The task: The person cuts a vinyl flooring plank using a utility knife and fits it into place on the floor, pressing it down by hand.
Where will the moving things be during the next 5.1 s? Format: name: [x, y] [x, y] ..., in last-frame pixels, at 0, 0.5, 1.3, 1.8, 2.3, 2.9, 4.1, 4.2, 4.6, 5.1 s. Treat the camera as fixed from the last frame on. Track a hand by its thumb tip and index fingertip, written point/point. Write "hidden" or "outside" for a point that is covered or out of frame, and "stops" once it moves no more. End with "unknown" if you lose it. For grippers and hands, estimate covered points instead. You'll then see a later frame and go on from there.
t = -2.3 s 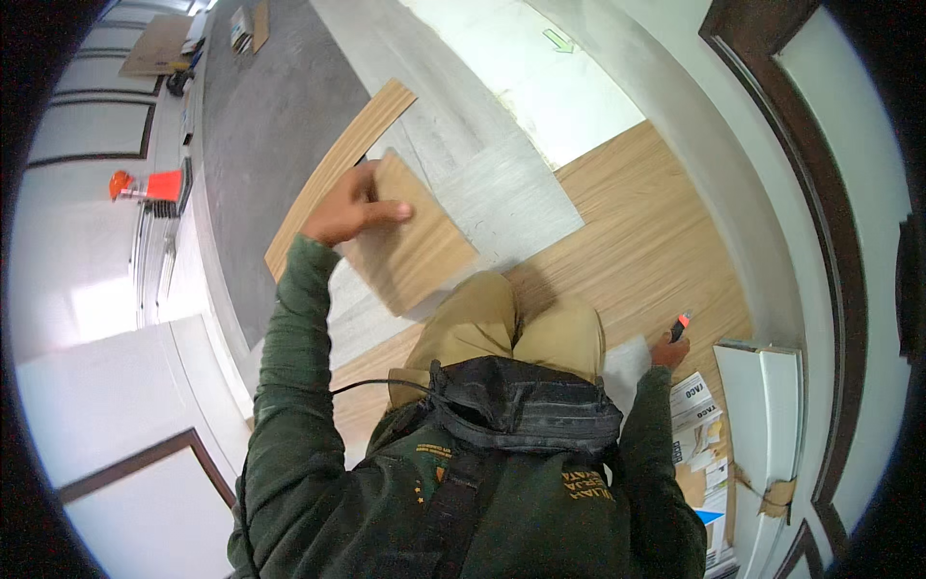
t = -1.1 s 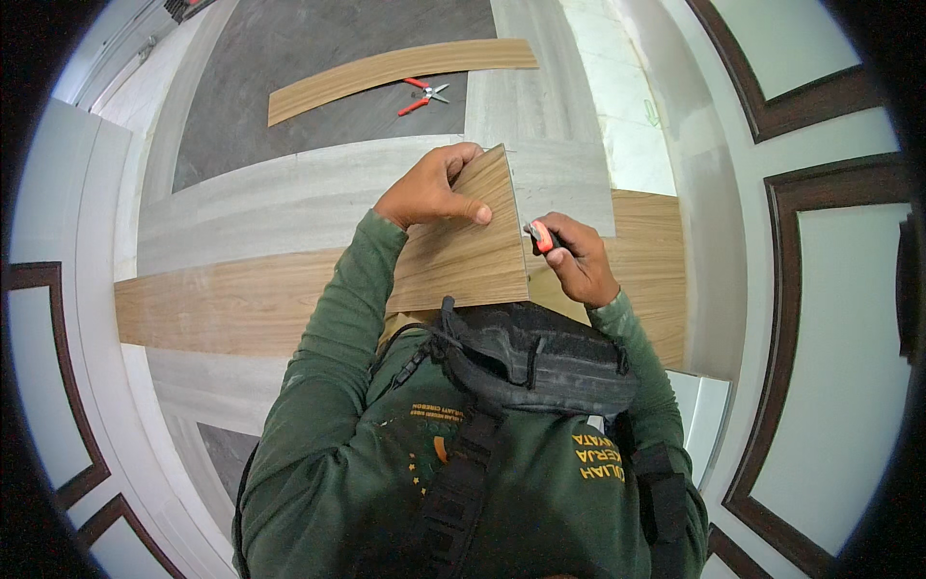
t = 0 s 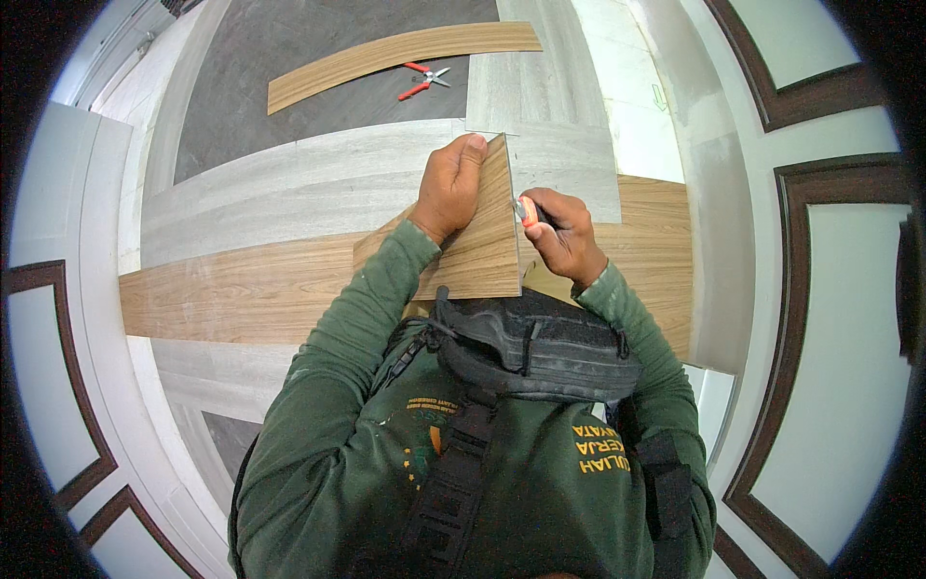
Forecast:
short wood-grain vinyl plank: [463, 246] [464, 247] [461, 244] [462, 241] [457, 240] [460, 235] [471, 232] [472, 232] stops
orange and black utility knife: [531, 213] [526, 195] [512, 173] [509, 162] [526, 134] [548, 215] [557, 218] [558, 215] [557, 196] [561, 212]
left hand: [479, 139]/[486, 158] [478, 137]/[485, 158] [469, 136]/[481, 160] [468, 133]/[481, 158] [477, 138]/[481, 163] [484, 130]/[489, 152] [502, 132]/[507, 144] [503, 132]/[507, 143] [509, 134]/[510, 149] [513, 137]/[514, 155]
right hand: [523, 228]/[520, 206] [518, 209]/[516, 194] [505, 184]/[503, 175] [503, 174]/[500, 165] [530, 133]/[516, 148] [551, 227]/[540, 215] [552, 229]/[551, 215] [552, 226]/[551, 212] [550, 207]/[552, 197] [557, 223]/[553, 211]

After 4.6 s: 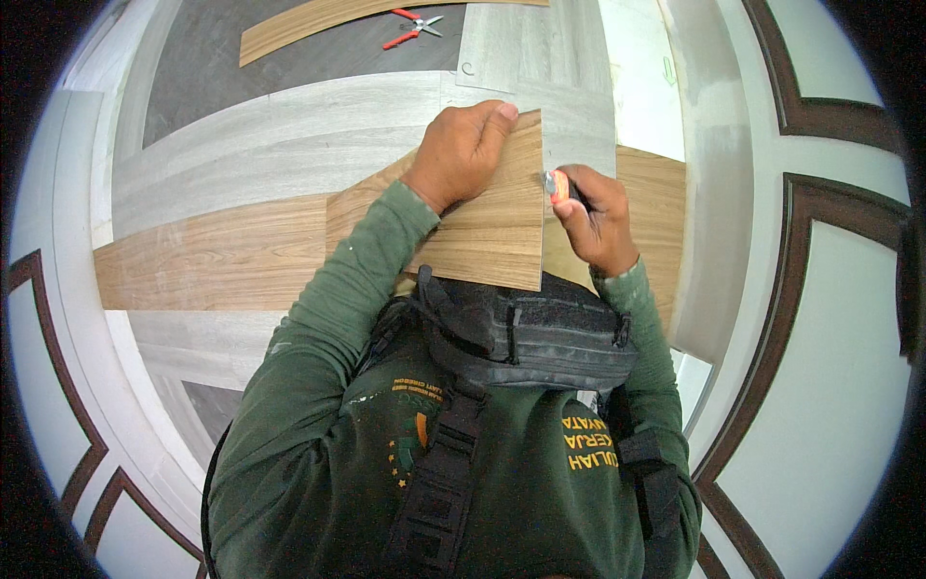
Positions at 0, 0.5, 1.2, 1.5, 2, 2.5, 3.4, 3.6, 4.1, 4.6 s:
orange and black utility knife: [561, 187] [564, 204] [566, 210] [564, 200] [564, 161] [566, 184] [562, 175] [563, 175] [562, 165] [562, 154]
right hand: [553, 200]/[555, 185] [559, 219]/[554, 200] [562, 219]/[557, 203] [556, 214]/[555, 198] [556, 175]/[556, 169] [558, 198]/[557, 185] [555, 184]/[555, 177] [555, 182]/[555, 173] [551, 175]/[553, 167] [552, 163]/[552, 158]

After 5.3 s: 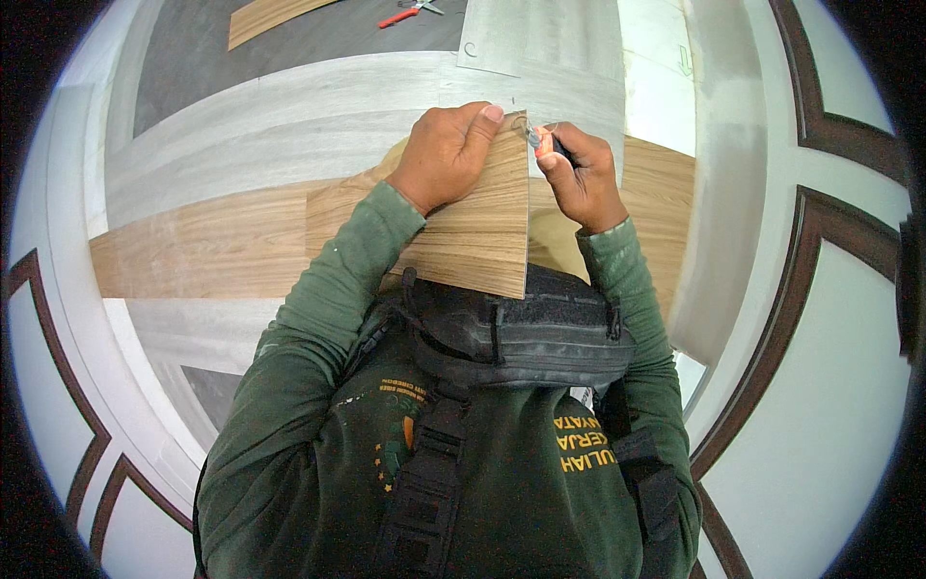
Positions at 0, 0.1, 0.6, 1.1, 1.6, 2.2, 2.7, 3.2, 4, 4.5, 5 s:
short wood-grain vinyl plank: [449, 221] [449, 220] [447, 219] [446, 218] [463, 192] [472, 200] stops
orange and black utility knife: [546, 142] [545, 140] [541, 126] [547, 137] [611, 214] [568, 165] [565, 157] [567, 160] [572, 142] [570, 166] [571, 158]
left hand: [499, 109]/[498, 126] [499, 108]/[498, 125] [495, 109]/[490, 129] [509, 115]/[494, 132] [524, 103]/[505, 116] [547, 118]/[526, 123] [543, 115]/[524, 121] [544, 119]/[522, 132] [544, 126]/[530, 133] [549, 120]/[529, 135] [551, 123]/[539, 130]
right hand: [537, 153]/[536, 145] [536, 150]/[535, 143] [534, 136]/[535, 134] [548, 138]/[540, 157] [611, 213]/[603, 212] [570, 172]/[557, 164] [563, 163]/[553, 156] [565, 163]/[552, 159] [573, 147]/[558, 149] [566, 173]/[559, 168] [565, 165]/[561, 163]

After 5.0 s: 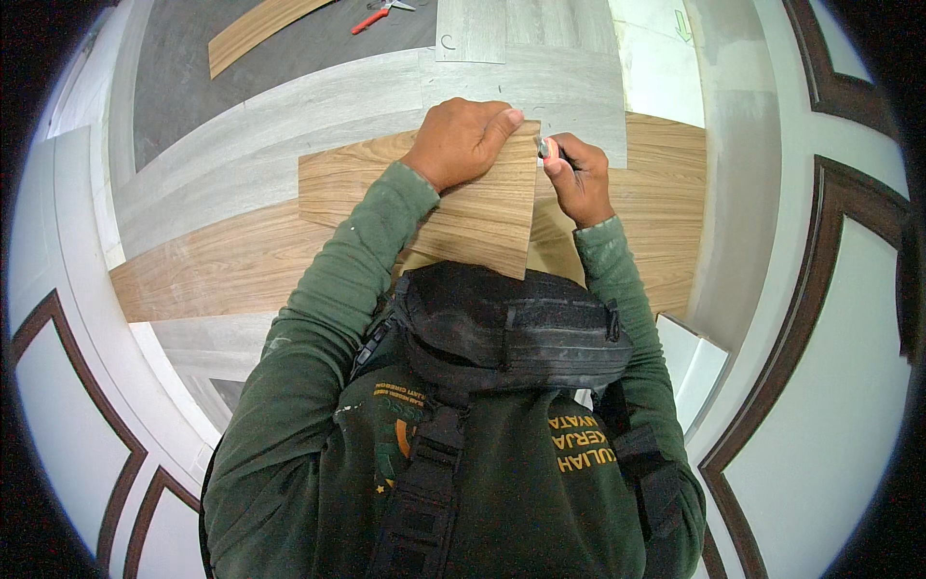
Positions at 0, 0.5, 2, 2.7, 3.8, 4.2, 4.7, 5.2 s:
short wood-grain vinyl plank: [444, 203] [454, 212] [443, 198] [451, 204] [474, 115] [599, 80] [607, 92] [615, 84]
orange and black utility knife: [550, 149] [541, 132] [548, 141] [586, 119] [616, 250] hidden hidden hidden
left hand: [519, 115]/[513, 123] [535, 129]/[522, 141] [514, 108]/[492, 130] [527, 117]/[505, 136] [504, 7]/[483, 21] [664, 4]/outside [602, 63]/[569, 53] [605, 55]/[588, 54]
right hand: [541, 158]/[541, 155] [533, 128]/[535, 135] [538, 148]/[540, 148] [580, 116]/[576, 130] [606, 249]/[611, 256] [580, 190]/[587, 170] [630, 125]/[617, 115] [652, 136]/[664, 144]

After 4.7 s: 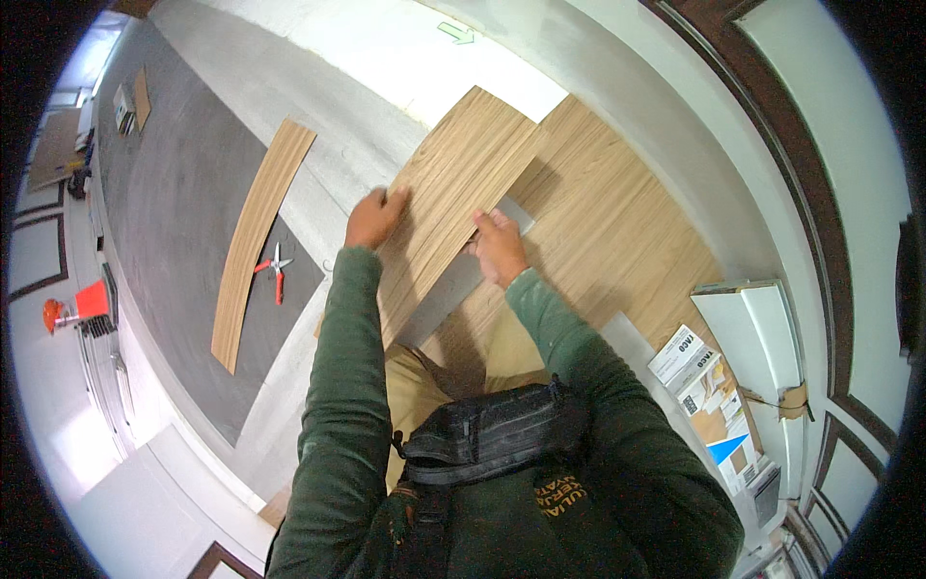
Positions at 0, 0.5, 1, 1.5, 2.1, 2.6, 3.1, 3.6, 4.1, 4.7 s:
short wood-grain vinyl plank: [437, 203] [460, 159] [466, 149] stops
left hand: [406, 191]/[388, 200] [423, 152]/[418, 162] [434, 148]/[432, 139] [435, 152]/[432, 141] [457, 165]/[432, 141] stops
right hand: [478, 211]/[464, 209] [534, 160]/[553, 149] [557, 189]/[578, 168] [557, 192]/[579, 167] [557, 196]/[578, 171] [558, 196]/[579, 172] [558, 191]/[580, 169] [556, 194]/[579, 170] stops

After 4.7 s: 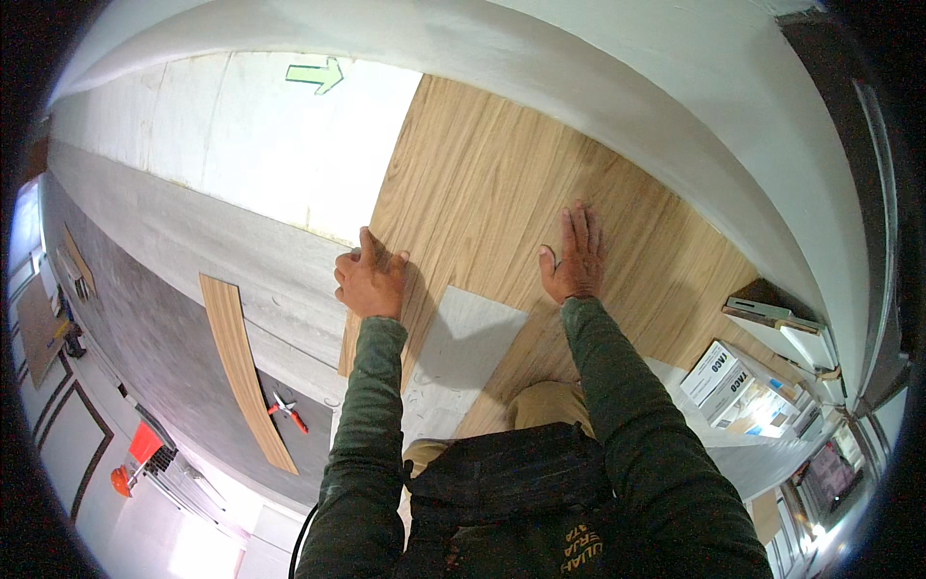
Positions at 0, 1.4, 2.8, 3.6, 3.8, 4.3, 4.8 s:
short wood-grain vinyl plank: [411, 217] [415, 220] [379, 520] outside outside outside outside
orange and black utility knife: hidden hidden [600, 416] outside outside outside outside
left hand: [404, 258]/[365, 231] [432, 200]/[368, 174] [341, 546]/[341, 533] outside/[375, 577] outside outside outside
right hand: [548, 249]/[568, 210] [543, 248]/[563, 211] [596, 378]/[600, 364] outside outside outside outside

